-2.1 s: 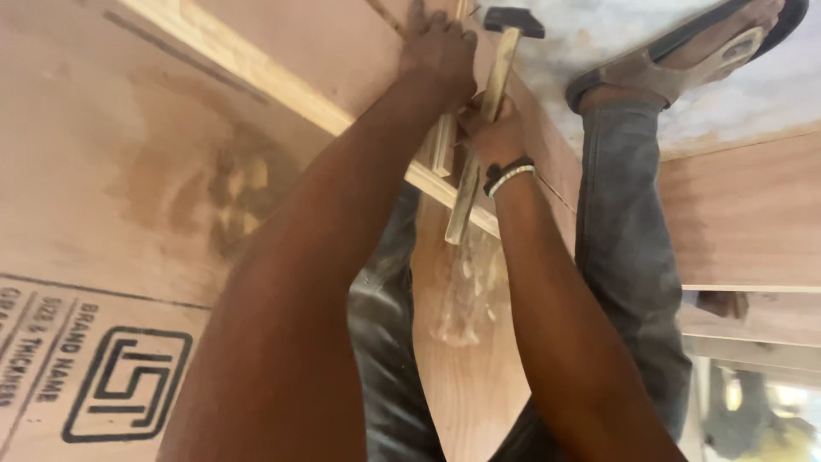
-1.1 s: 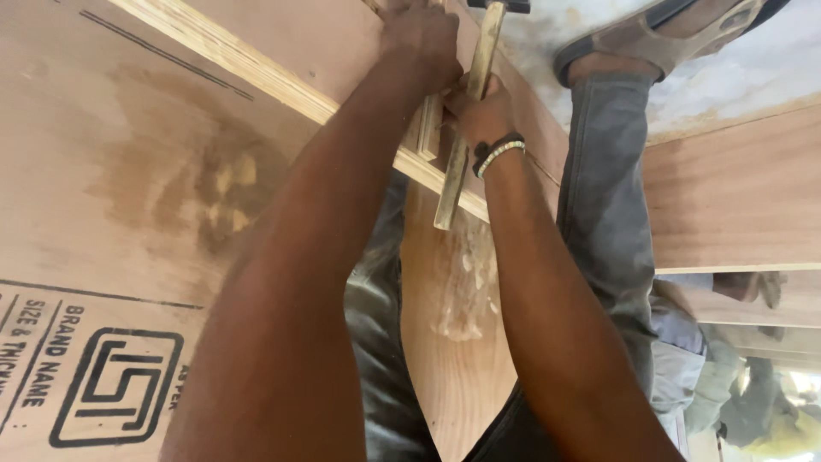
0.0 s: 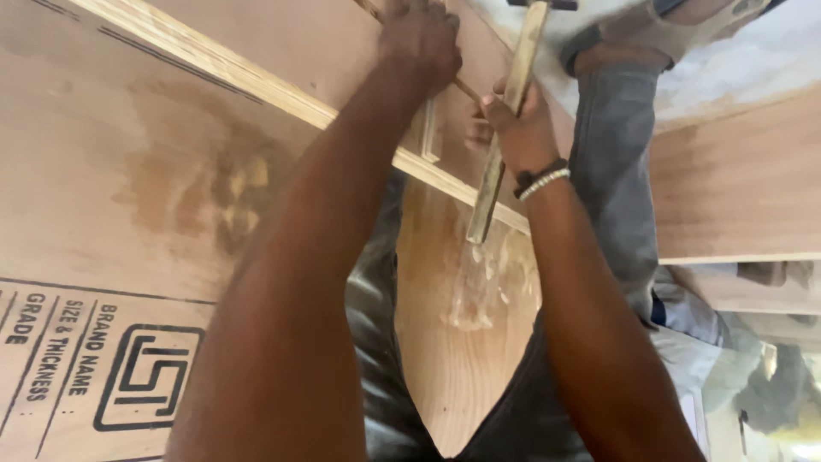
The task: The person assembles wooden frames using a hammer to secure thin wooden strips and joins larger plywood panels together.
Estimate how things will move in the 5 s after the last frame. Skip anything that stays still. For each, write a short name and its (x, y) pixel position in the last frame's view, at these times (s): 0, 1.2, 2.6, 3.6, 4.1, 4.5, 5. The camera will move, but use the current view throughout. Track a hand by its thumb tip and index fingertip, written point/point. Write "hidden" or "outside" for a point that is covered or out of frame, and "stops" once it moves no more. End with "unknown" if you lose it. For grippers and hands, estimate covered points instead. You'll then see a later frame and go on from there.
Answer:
wooden-handled hammer: (509, 109) (473, 146) stops
left hand: (452, 52)/(447, 34) (450, 49)/(447, 26) (451, 63)/(445, 43) (413, 172)/(443, 82) stops
right hand: (484, 104)/(497, 94) (436, 148)/(459, 142) (437, 150)/(453, 150) (438, 148)/(453, 144) (437, 145)/(454, 140) (435, 145)/(447, 139) (441, 141)/(453, 139)

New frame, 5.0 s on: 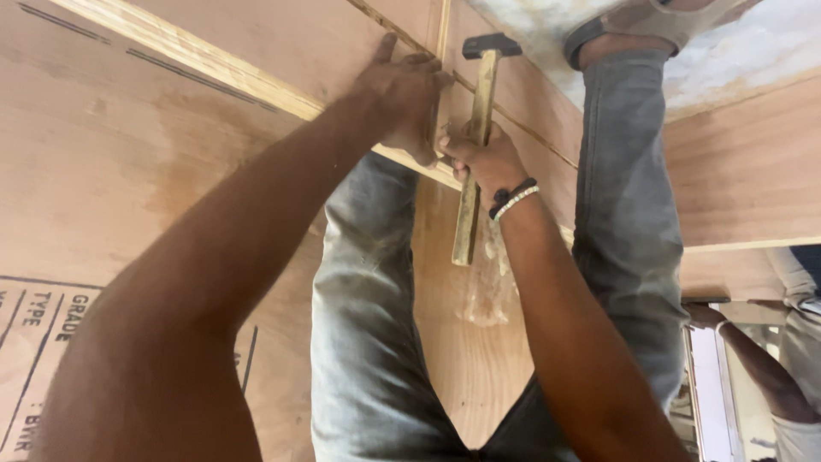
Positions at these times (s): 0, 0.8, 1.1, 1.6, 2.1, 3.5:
wooden-handled hammer: (477, 141) (552, 167) (519, 200) (661, 140) (504, 195) (580, 149)
thin wooden strip: (440, 67) (444, 66) (443, 68) (444, 67) (443, 73) (446, 35)
left hand: (422, 169)/(444, 81) (419, 167)/(445, 85) (422, 170)/(444, 86) (417, 166)/(445, 86) (422, 171)/(447, 95) (469, 8)/(459, 26)
right hand: (447, 140)/(458, 138) (575, 175)/(547, 190) (618, 158)/(598, 165) (647, 177)/(622, 165) (572, 175)/(553, 177) (558, 156)/(557, 154)

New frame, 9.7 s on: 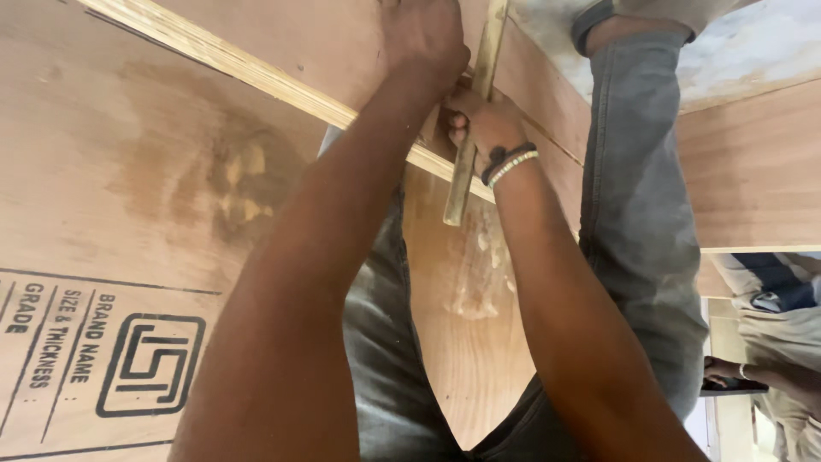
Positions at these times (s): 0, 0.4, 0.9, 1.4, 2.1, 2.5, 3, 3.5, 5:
wooden-handled hammer: (481, 92) (482, 114) (475, 112) (480, 110) (477, 105) (483, 104) (612, 153) (600, 144) (604, 117)
thin wooden strip: (437, 62) (444, 66) (443, 64) (443, 62) (441, 55) (439, 54) (445, 50) (440, 52) (443, 45)
left hand: (453, 54)/(447, 37) (448, 43)/(447, 21) (447, 46)/(444, 22) (444, 42)/(439, 26) (456, 62)/(441, 33) (454, 56)/(443, 28) (450, 52)/(441, 31) (452, 53)/(439, 27) (451, 51)/(436, 26)
right hand: (453, 95)/(453, 86) (449, 125)/(450, 104) (442, 114)/(443, 107) (441, 111)/(445, 100) (440, 110)/(441, 108) (444, 107)/(448, 108) (572, 161)/(577, 164) (567, 149)/(572, 155) (575, 121)/(574, 131)

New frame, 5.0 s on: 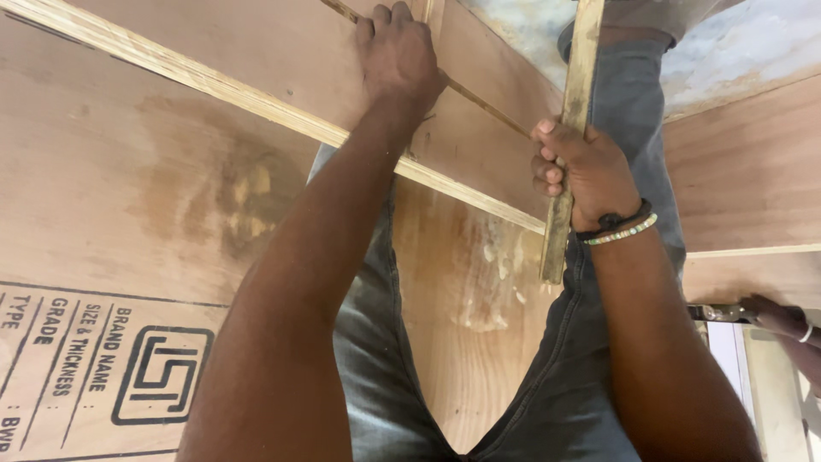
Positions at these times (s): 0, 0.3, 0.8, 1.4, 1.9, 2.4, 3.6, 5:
wooden-handled hammer: (573, 122) (516, 153) (455, 133) (455, 133) (459, 131) (529, 189) (481, 211) (473, 229)
left hand: (432, 69)/(417, 47) (433, 67)/(414, 29) (434, 69)/(421, 33) (439, 52)/(430, 37) (433, 54)/(428, 31) (434, 52)/(424, 30) stops
right hand: (546, 127)/(547, 137) (474, 160)/(483, 158) (418, 136)/(421, 134) (417, 137)/(424, 136) (424, 137)/(429, 134) (515, 205)/(510, 191) (514, 232)/(494, 218) (452, 250)/(451, 242)

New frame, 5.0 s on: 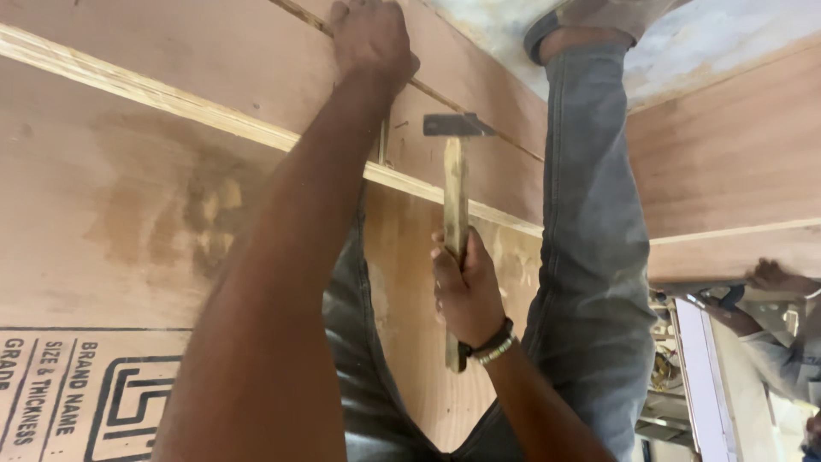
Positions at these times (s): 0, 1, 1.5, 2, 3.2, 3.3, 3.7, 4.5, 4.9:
wooden-handled hammer: (455, 231) (437, 258) (433, 251) (432, 252) (428, 248) (431, 244) (523, 208) (559, 203) (536, 192)
right hand: (435, 254)/(434, 245) (432, 251)/(416, 254) (414, 263)/(413, 265) (414, 262)/(412, 262) (418, 273)/(428, 254) (419, 270)/(427, 257) (476, 236)/(474, 228) (495, 231)/(499, 220) (500, 212)/(499, 205)

